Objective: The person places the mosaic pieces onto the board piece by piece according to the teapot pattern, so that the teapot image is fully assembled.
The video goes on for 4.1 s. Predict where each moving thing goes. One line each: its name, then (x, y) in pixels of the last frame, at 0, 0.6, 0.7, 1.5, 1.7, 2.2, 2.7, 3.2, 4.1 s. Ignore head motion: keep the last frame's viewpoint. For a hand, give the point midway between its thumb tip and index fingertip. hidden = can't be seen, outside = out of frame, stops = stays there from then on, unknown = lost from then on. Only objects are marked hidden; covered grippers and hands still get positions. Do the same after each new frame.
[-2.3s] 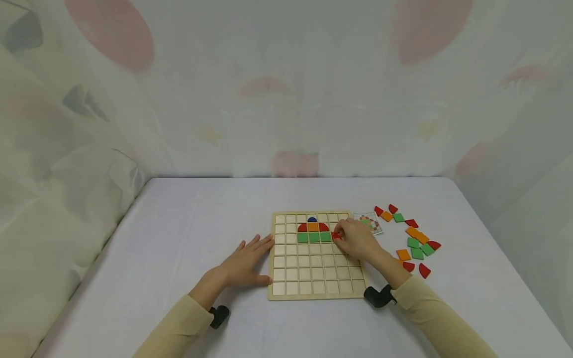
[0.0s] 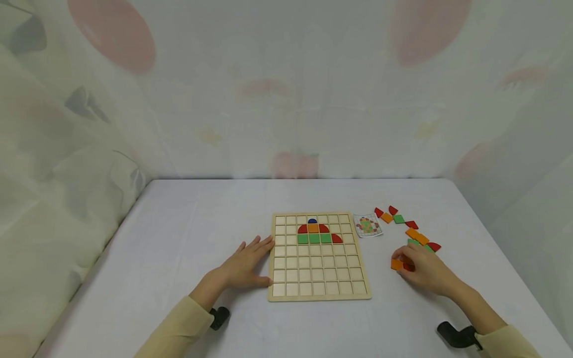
orange square tile: (397, 265) (388, 259) (385, 257) (344, 247) (334, 247) (314, 248) (305, 250) stops
right hand: (391, 268) (382, 262) (378, 260) (338, 249) (327, 249) (306, 251) (297, 252) (297, 251) (309, 246)

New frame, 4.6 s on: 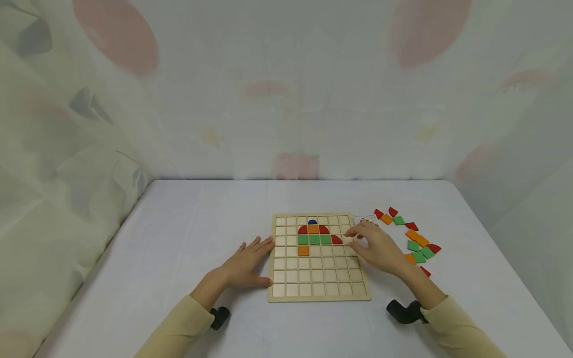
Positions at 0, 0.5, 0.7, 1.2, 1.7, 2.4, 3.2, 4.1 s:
green square tile: (414, 246) (414, 246) (414, 246) (414, 246) (413, 245) (412, 243) (408, 241) (364, 239)

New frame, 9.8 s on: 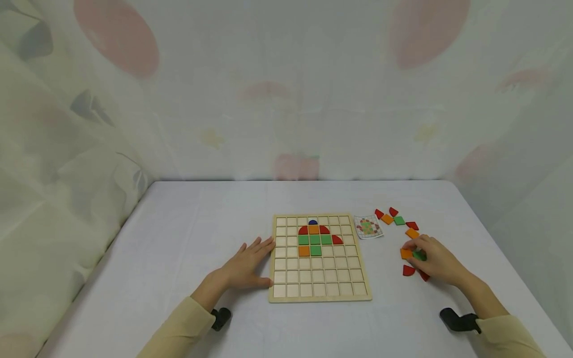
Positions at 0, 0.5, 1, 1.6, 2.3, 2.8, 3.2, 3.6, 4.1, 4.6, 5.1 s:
orange square tile: (406, 254) (392, 250) (368, 247) (340, 248) (328, 250) stops
right hand: (402, 257) (387, 253) (362, 250) (333, 251) (321, 252) (321, 251) (325, 248) (342, 246) (380, 247) (407, 255) (410, 259)

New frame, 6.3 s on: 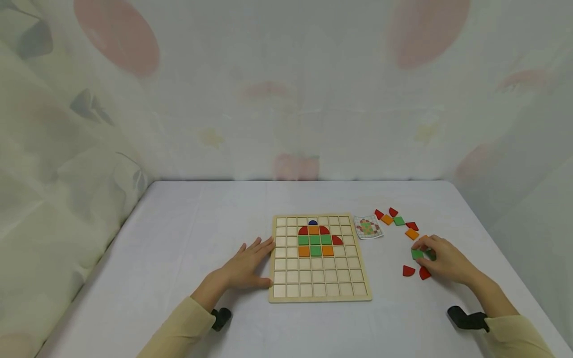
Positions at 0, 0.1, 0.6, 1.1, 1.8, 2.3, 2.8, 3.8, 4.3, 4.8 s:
green square tile: (417, 255) (417, 254) (415, 252) (400, 247) (363, 245) (331, 250) (311, 260) (305, 263) stops
right hand: (410, 258) (410, 258) (409, 255) (395, 250) (355, 248) (323, 253) (303, 263) (296, 264) (312, 251) unknown

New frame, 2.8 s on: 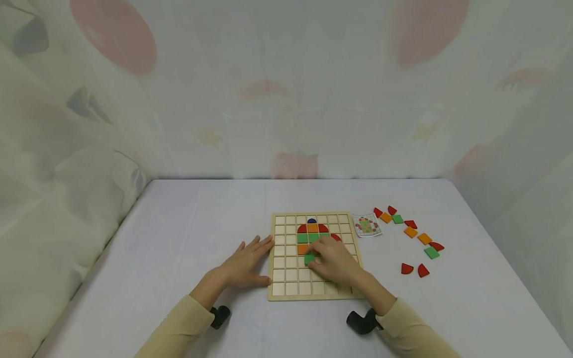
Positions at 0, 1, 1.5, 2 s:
right hand: (301, 261) (295, 263) (310, 250) unknown

